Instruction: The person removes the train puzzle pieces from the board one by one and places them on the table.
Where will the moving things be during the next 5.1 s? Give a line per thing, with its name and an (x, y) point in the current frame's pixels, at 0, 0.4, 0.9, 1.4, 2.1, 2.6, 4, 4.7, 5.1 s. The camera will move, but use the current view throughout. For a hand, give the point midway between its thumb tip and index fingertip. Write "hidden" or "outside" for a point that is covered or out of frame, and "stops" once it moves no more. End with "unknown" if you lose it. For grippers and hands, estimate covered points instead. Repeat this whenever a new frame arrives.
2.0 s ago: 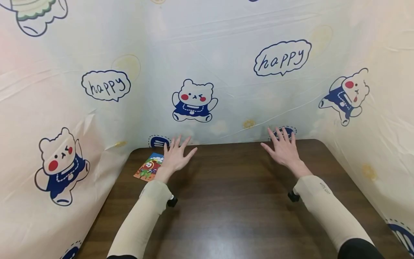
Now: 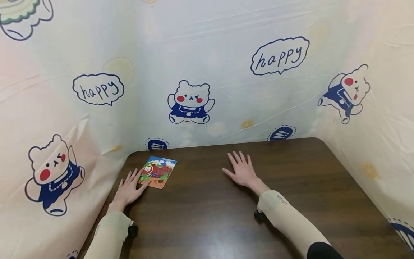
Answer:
train puzzle board: (157, 173) (157, 171) (166, 172) (179, 173) (191, 175) (196, 176) (213, 179) stops
red and white puzzle piece: (166, 167) (163, 163) (172, 163) (186, 165) (199, 167) (204, 168) (221, 171) stops
blue, white and green puzzle piece: (160, 164) (156, 164) (164, 164) (178, 165) (191, 167) (196, 167) (213, 169) stops
sky and foliage corner puzzle piece: (153, 162) (148, 166) (156, 165) (170, 166) (183, 167) (189, 168) (204, 169) stops
left hand: (139, 176) (149, 174) (157, 174) (170, 176) (182, 177) (188, 178) (202, 181) unknown
right hand: (220, 162) (214, 166) (208, 169) (206, 171) (200, 175) (202, 178) (221, 181) (221, 176) (217, 173)

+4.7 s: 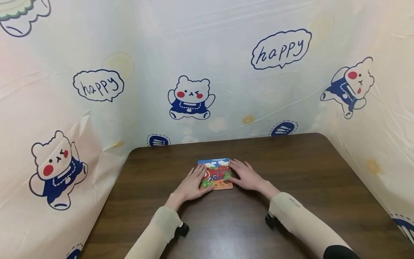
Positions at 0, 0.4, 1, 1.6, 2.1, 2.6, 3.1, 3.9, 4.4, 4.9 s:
right hand: (222, 172) (217, 169) (215, 167) (215, 165) (216, 166) (216, 163) (220, 162) stops

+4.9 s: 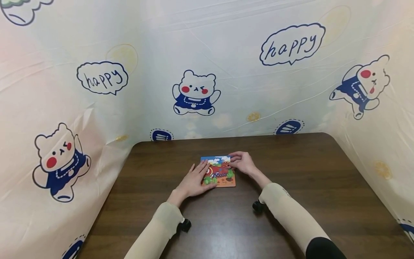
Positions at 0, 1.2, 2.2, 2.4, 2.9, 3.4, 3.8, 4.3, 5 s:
red and white puzzle piece: (226, 162) (247, 161) (273, 162) stops
right hand: (223, 159) (246, 159) (271, 159) (274, 160) (274, 160) (274, 161) (274, 160) (260, 157) (228, 157)

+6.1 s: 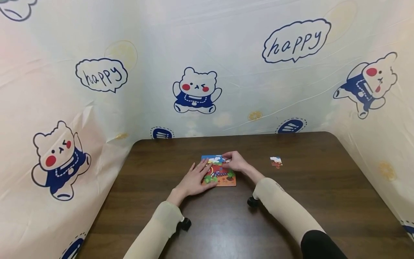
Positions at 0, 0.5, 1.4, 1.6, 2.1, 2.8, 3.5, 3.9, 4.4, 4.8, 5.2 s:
blue, white and green puzzle piece: (218, 161) (219, 161) (218, 159) (218, 159) (219, 158) (241, 158) (259, 159) (260, 160) (262, 161) stops
right hand: (215, 161) (215, 161) (214, 159) (214, 158) (214, 158) (240, 157) (257, 158) (259, 159) (260, 161) stops

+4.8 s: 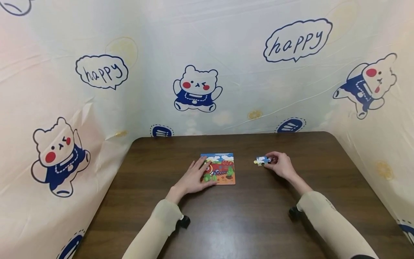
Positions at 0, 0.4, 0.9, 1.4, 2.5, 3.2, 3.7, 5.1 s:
right hand: (260, 161) (260, 162) (259, 161) (249, 156) (210, 156) (204, 159) (203, 159) (212, 154)

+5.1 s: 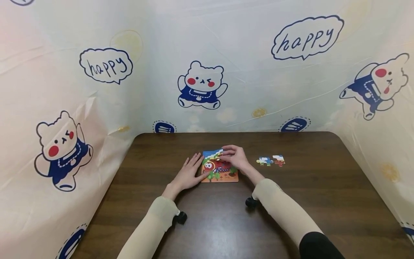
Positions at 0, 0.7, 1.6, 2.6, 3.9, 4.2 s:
sky and foliage corner puzzle piece: (217, 154) (242, 155) (249, 159) stops
right hand: (215, 152) (240, 153) (246, 158) (243, 157) (223, 167) (223, 166)

